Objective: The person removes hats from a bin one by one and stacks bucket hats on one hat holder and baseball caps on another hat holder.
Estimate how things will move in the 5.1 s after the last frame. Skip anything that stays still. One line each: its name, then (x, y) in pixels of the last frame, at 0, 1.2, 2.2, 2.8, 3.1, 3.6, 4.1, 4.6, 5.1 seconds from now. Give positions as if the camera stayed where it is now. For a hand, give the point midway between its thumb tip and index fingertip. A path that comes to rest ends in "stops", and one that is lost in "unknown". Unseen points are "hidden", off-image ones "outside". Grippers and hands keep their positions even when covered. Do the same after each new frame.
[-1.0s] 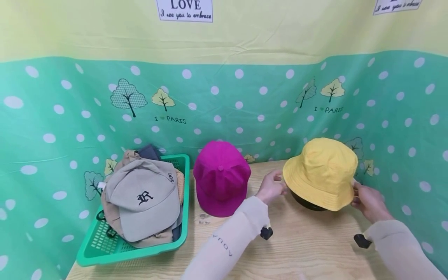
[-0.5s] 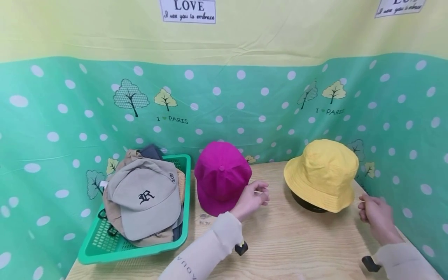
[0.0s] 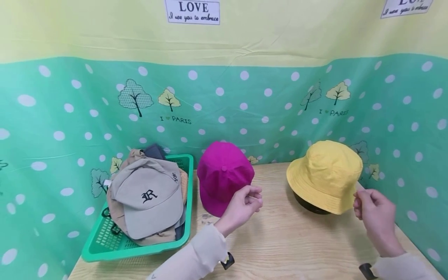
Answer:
left hand: (260, 197) (183, 202) (129, 179) (119, 189) (115, 194) (117, 190) (115, 183) (115, 179) (113, 178)
right hand: (356, 194) (248, 195) (198, 204) (187, 211) (186, 215) (185, 215) (184, 216) (184, 215) (190, 198)

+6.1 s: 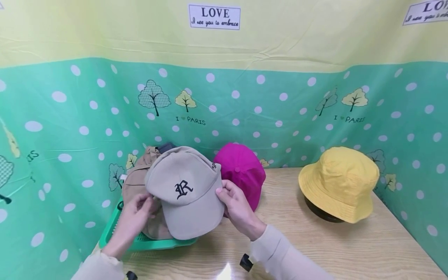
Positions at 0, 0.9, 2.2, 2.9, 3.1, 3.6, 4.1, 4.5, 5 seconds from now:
gray baseball cap with black R logo: (185, 191) (216, 162) (237, 166) (238, 180) stops
left hand: (147, 196) (184, 161) (205, 163) (209, 184) (212, 186) (217, 193) (216, 197) (218, 196) (218, 200)
right hand: (213, 190) (245, 164) (263, 171) (263, 184) (264, 187) (261, 189) (255, 194) stops

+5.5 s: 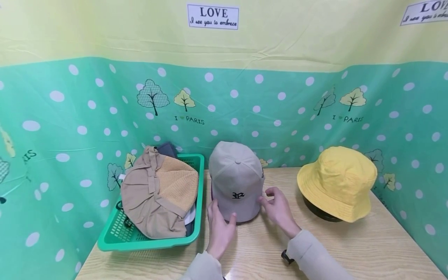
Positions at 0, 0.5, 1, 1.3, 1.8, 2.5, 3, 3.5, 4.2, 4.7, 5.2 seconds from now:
left hand: (222, 207) (220, 215) (203, 209) (183, 199) (162, 190) (129, 176) (123, 174) (126, 172) (130, 170) unknown
right hand: (261, 197) (256, 202) (247, 205) (237, 207) (222, 206) (202, 215) (195, 220) (193, 225) stops

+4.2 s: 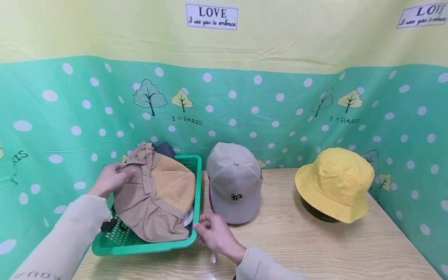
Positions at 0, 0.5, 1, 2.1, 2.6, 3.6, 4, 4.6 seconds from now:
tan bucket hat with woven crown and bow: (155, 193) (156, 191) (157, 189) (158, 175) (179, 195) (171, 192) (167, 188) (168, 191)
right hand: (191, 227) (191, 228) (191, 228) (191, 184) (194, 189) (212, 200) (220, 206) (219, 209)

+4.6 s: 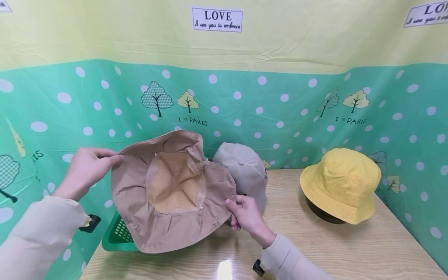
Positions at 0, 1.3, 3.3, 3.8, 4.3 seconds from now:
tan bucket hat with woven crown and bow: (174, 188) (174, 158) (162, 195) (159, 190) (179, 181)
left hand: (118, 157) (116, 142) unknown
right hand: (223, 208) (210, 198) (209, 192) (214, 182) (236, 175)

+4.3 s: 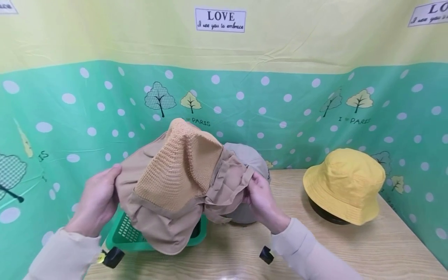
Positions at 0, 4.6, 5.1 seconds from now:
tan bucket hat with woven crown and bow: (182, 181) (346, 188) (346, 188)
left hand: (120, 164) (294, 189) (291, 192)

